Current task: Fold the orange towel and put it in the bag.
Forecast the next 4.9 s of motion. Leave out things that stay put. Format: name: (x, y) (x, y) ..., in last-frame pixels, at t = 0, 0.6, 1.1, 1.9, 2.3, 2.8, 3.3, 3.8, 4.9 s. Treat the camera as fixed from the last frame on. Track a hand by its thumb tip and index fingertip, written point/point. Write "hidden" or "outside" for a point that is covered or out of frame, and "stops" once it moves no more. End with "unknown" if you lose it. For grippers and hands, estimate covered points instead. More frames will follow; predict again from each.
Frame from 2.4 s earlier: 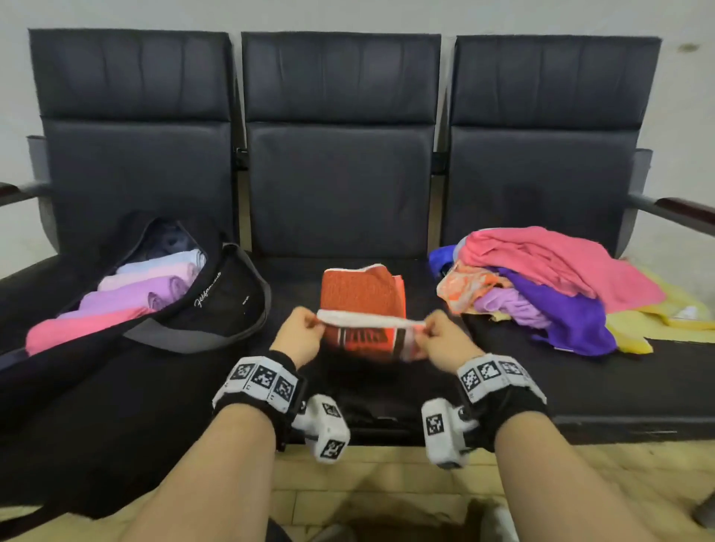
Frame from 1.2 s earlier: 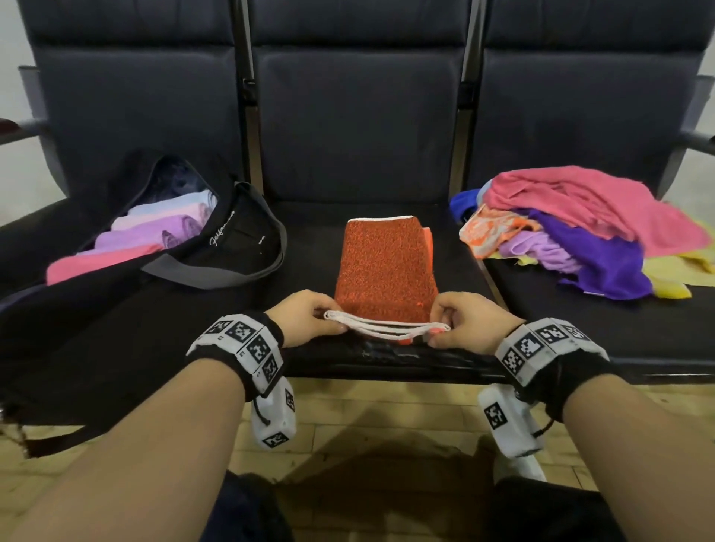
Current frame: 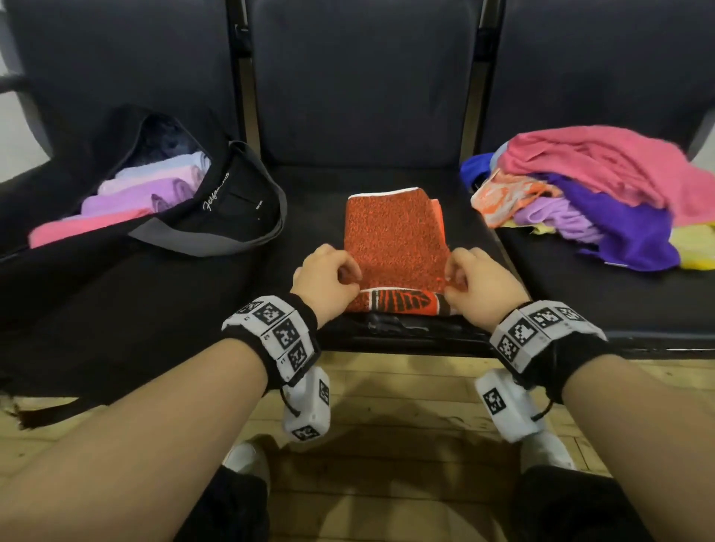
orange patterned towel: (394, 253) (399, 250) (404, 264) (407, 264) (408, 263) (415, 270) (418, 281) (420, 276) (422, 282)
left hand: (358, 285)/(362, 279) (361, 295)/(365, 280) (366, 276)/(363, 283) (403, 296)/(377, 293) (369, 303)/(379, 282) (368, 260)/(367, 264) (374, 276)/(385, 275) (378, 296)/(380, 267) (396, 291)/(382, 260)
right hand: (447, 290)/(448, 277) (453, 309)/(451, 299) (465, 271)/(469, 275) (439, 281)/(471, 293) (460, 307)/(462, 280) (466, 266)/(479, 261) (459, 271)/(470, 274) (454, 314)/(455, 274) (447, 301)/(457, 270)

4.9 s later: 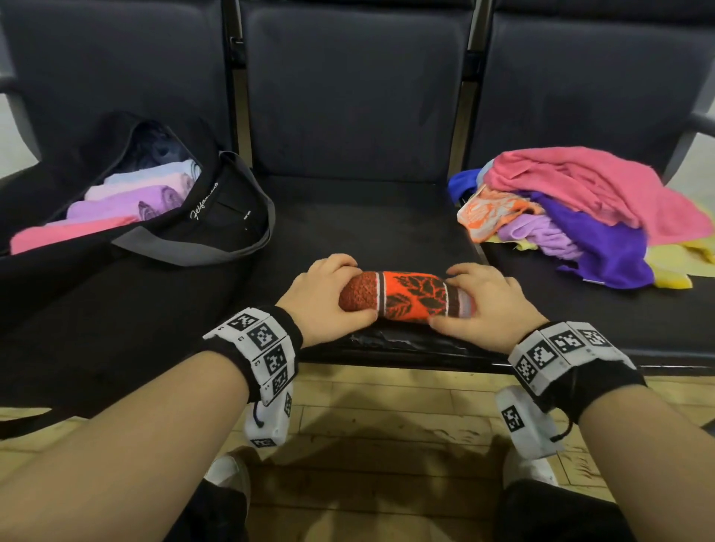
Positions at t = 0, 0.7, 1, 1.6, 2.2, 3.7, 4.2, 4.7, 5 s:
orange patterned towel: (404, 296) (407, 298) (408, 297) (398, 273) (282, 211) outside outside outside outside
left hand: (379, 306)/(366, 274) (370, 268)/(370, 263) (364, 316)/(366, 260) (333, 289)/(354, 246) (239, 194)/(237, 181) outside outside/(4, 247) outside/(17, 251) outside/(11, 252)
right hand: (429, 315)/(440, 286) (435, 312)/(431, 270) (446, 335)/(435, 267) (454, 295)/(440, 246) (337, 225)/(339, 191) (80, 262)/(94, 243) (73, 261)/(100, 238) (38, 227)/(89, 229) (2, 216)/(33, 226)

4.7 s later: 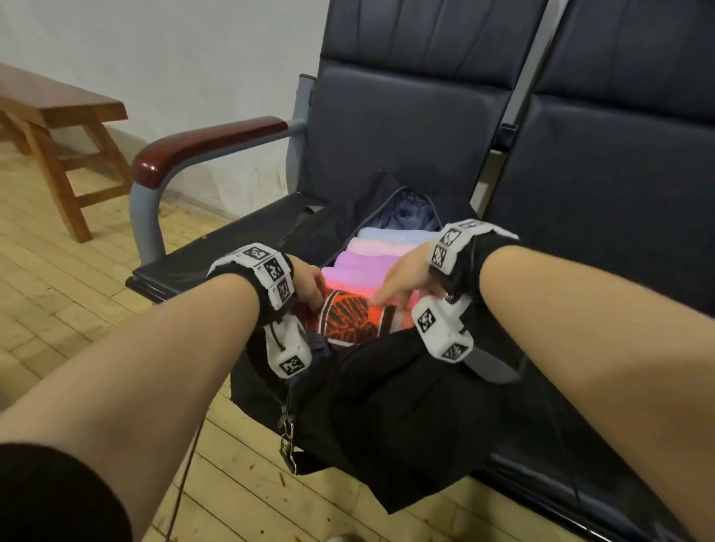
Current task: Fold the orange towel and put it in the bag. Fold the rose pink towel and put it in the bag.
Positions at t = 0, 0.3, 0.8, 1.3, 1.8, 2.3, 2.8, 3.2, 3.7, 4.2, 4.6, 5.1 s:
orange patterned towel: (353, 317) (346, 319) (335, 315) (348, 310) (345, 314) (358, 317) stops
left hand: (313, 310)/(320, 301) (316, 309)/(319, 303) (324, 294)/(310, 287) (341, 293)/(330, 331) (340, 289)/(323, 306) (350, 276)/(338, 295) (542, 265)/(512, 299) outside outside outside outside outside
right hand: (370, 305)/(389, 305) (358, 294)/(365, 302) (338, 274)/(351, 331) (350, 274)/(352, 323) (351, 282)/(356, 331) (384, 279)/(384, 308) (554, 291)/(552, 339) outside outside outside outside outside

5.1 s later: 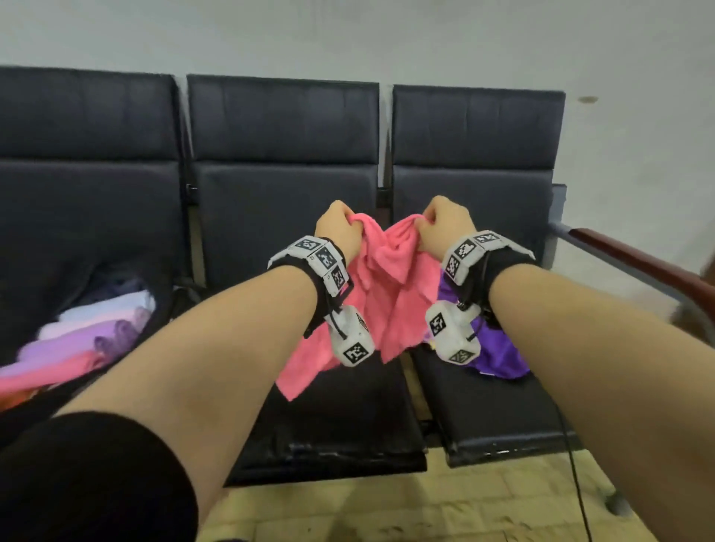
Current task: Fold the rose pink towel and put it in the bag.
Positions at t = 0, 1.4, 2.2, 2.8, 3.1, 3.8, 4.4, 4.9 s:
rose pink towel: (380, 293) (314, 377) (316, 381) (305, 392) (324, 389) (314, 383) (334, 382) (325, 373)
left hand: (352, 218)/(355, 217) (306, 378)/(316, 373) (307, 342)/(310, 345) (335, 358)/(342, 358) (335, 384)/(331, 367) (290, 341)/(289, 347) (306, 362)/(311, 362) (273, 322)/(275, 324)
right hand: (422, 215)/(425, 217) (361, 335)/(359, 338) (364, 360)/(357, 358) (323, 391)/(323, 391) (357, 356)/(351, 353) (348, 371)/(352, 367) (378, 344)/(375, 348) (359, 359)/(363, 372)

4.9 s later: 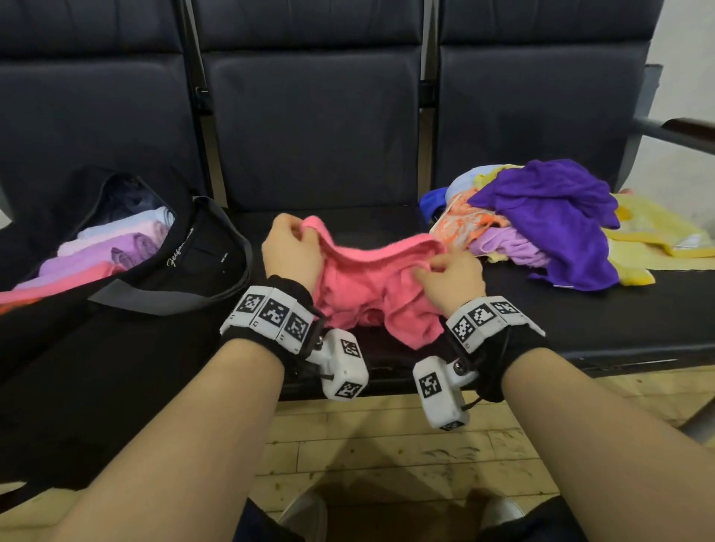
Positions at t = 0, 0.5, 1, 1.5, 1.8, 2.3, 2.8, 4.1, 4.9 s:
rose pink towel: (372, 282) (375, 308) (382, 291) (379, 292) (376, 291) (365, 300) (378, 308) (368, 278) (365, 297)
left hand: (307, 220)/(309, 225) (386, 250)/(364, 267) (339, 274)/(325, 271) (364, 239)/(349, 260) (360, 223)/(348, 242) (358, 231)/(363, 246) (367, 258)/(376, 257) (309, 222)/(316, 221) (323, 258)/(327, 256)
right hand: (411, 267)/(418, 281) (377, 274)/(374, 275) (425, 254)/(424, 265) (420, 250)/(421, 264) (404, 255)/(419, 264) (368, 278)/(364, 267) (378, 259)/(378, 259) (429, 277)/(447, 286) (422, 271)/(431, 268)

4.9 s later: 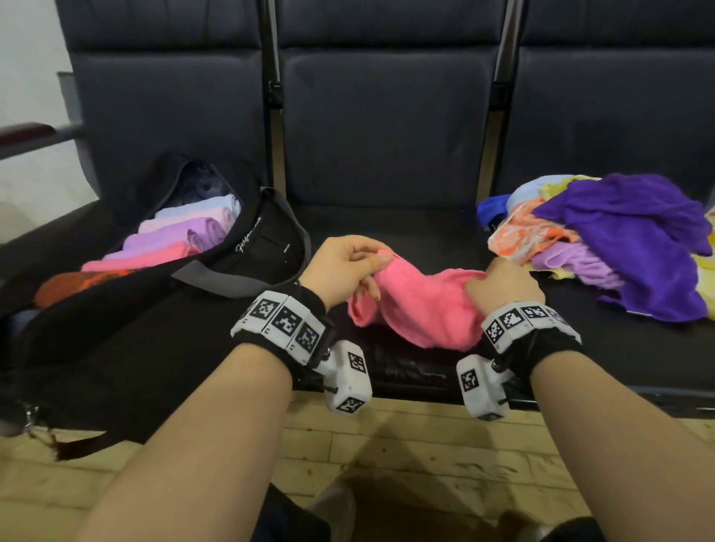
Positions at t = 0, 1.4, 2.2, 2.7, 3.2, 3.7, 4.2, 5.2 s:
rose pink towel: (422, 302) (405, 287) (396, 288) (395, 288) (439, 231) (432, 234) (422, 290) (418, 301)
left hand: (388, 259)/(392, 257) (289, 213)/(295, 213) (267, 233)/(275, 235) (267, 236)/(273, 239) (271, 139)/(278, 135) (264, 151)/(271, 149) (313, 228)/(311, 238) (423, 243)/(408, 250)
right hand: (482, 281)/(491, 278) (553, 286)/(543, 293) (520, 280)/(532, 280) (527, 261)/(533, 271) (631, 147)/(631, 164) (641, 137)/(630, 155) (530, 238)/(529, 238) (414, 251)/(412, 256)

